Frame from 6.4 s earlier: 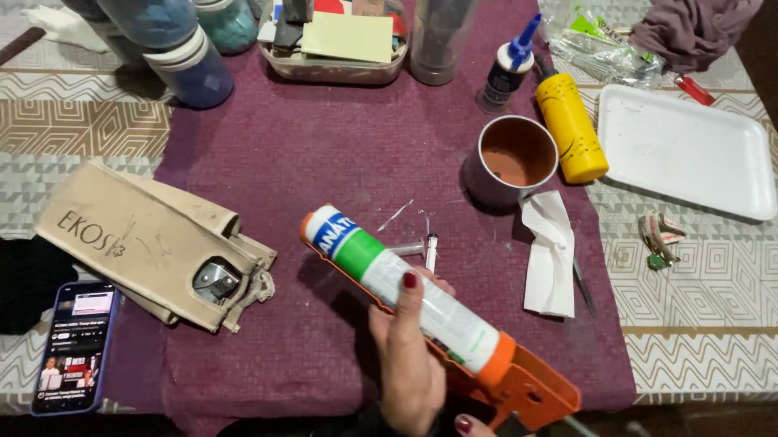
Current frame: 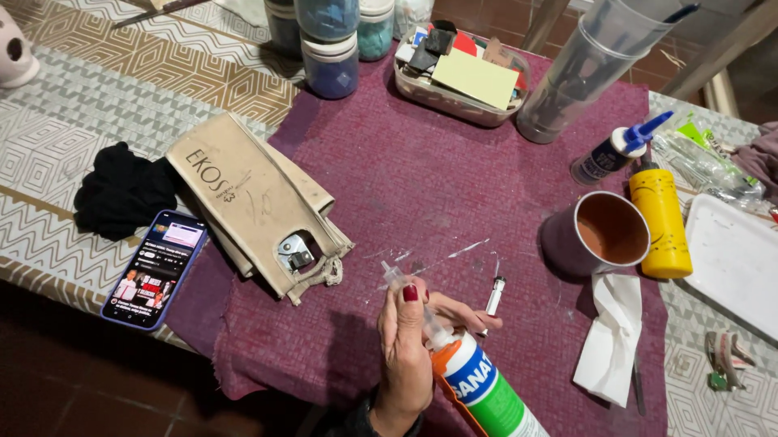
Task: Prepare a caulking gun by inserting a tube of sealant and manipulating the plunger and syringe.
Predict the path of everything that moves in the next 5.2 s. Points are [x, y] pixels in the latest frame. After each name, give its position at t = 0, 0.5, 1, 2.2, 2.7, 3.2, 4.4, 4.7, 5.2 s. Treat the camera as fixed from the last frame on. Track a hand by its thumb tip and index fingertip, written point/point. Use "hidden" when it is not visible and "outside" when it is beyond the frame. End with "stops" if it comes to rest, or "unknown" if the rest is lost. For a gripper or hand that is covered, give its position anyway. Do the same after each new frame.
orange caulking gun with sealant tube: [517, 425] [520, 423] [471, 324] [465, 300] [455, 301] [454, 293] [466, 298] [463, 297] [463, 288]
clear plastic syringe barrel: [400, 285] [401, 282] [385, 188] [384, 180] [384, 178] [379, 178] [382, 183] stops
left hand: [409, 290]/[432, 298] [402, 291]/[430, 295] [386, 189]/[392, 190] [378, 179]/[382, 182] [378, 178]/[383, 180] [373, 177]/[379, 182] [454, 293]/[459, 285] [459, 273]/[455, 258] [458, 256]/[453, 252]

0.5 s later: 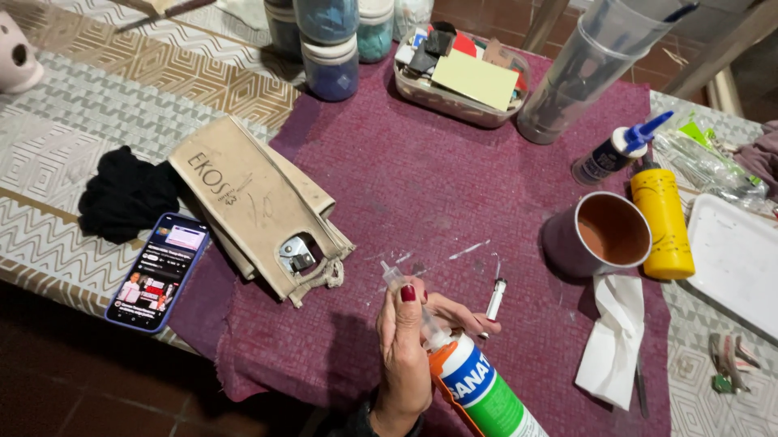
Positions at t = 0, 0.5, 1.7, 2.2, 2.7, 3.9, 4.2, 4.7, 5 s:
orange caulking gun with sealant tube: [517, 425] [471, 326] [465, 302] [455, 303] [454, 295] [465, 300] [462, 299] [462, 290] [467, 300]
clear plastic syringe barrel: [399, 284] [385, 191] [384, 182] [384, 181] [379, 180] [382, 186] stops
left hand: [401, 293]/[429, 296] [386, 191]/[392, 193] [379, 182]/[382, 184] [379, 180]/[383, 183] [374, 180]/[380, 184] [454, 295]/[459, 287] [458, 275]/[454, 260] [458, 258]/[452, 254] [458, 275]/[457, 267]

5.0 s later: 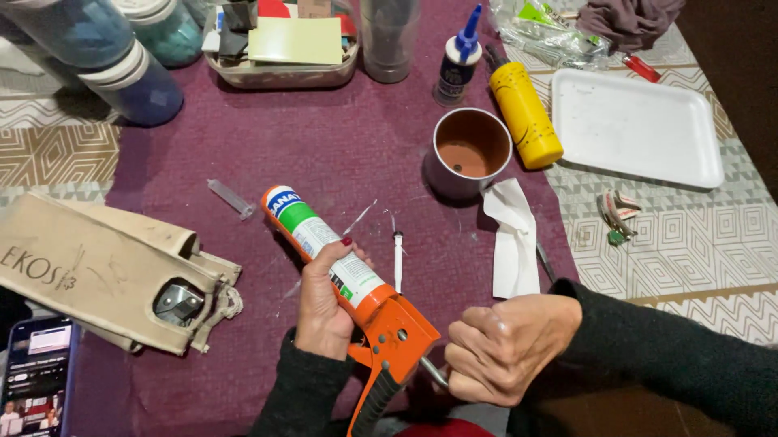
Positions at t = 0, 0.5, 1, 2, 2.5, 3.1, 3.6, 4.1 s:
orange caulking gun with sealant tube: [351, 277] [316, 256] [274, 256] [287, 264] [287, 269] [292, 263] [266, 263] [285, 261]
left hand: [345, 251]/[345, 242] [307, 226]/[306, 208] [284, 247]/[249, 216] [302, 255]/[271, 218] [290, 257]/[268, 220] [299, 257]/[273, 225] [281, 253]/[248, 222] [292, 253]/[264, 223]
right hand: [454, 360]/[480, 370] [419, 381]/[417, 369] [441, 303]/[441, 339] [418, 370]/[463, 367] [438, 334]/[455, 303] [458, 348]/[443, 385] [405, 402]/[423, 321] [450, 327]/[416, 334]

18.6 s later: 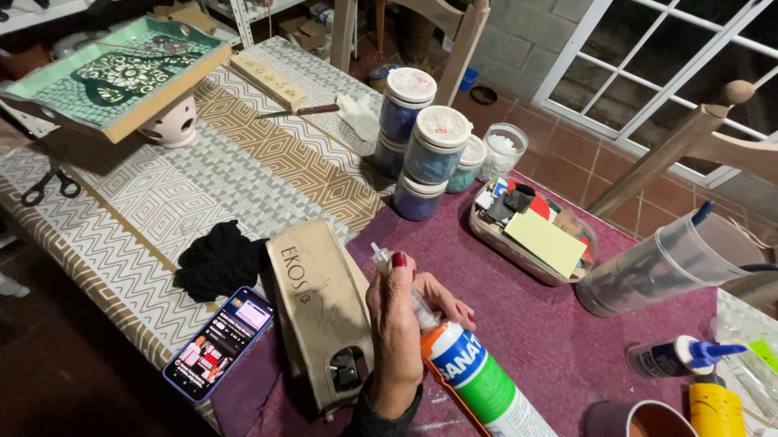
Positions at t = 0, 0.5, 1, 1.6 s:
orange caulking gun with sealant tube: [520, 421] [525, 422] [495, 418] [447, 404]
clear plastic syringe barrel: [391, 268] [412, 250] [421, 280] [416, 278]
left hand: [402, 259]/[427, 277] [426, 243]/[450, 268] [430, 277]/[444, 291] [420, 281]/[425, 283]

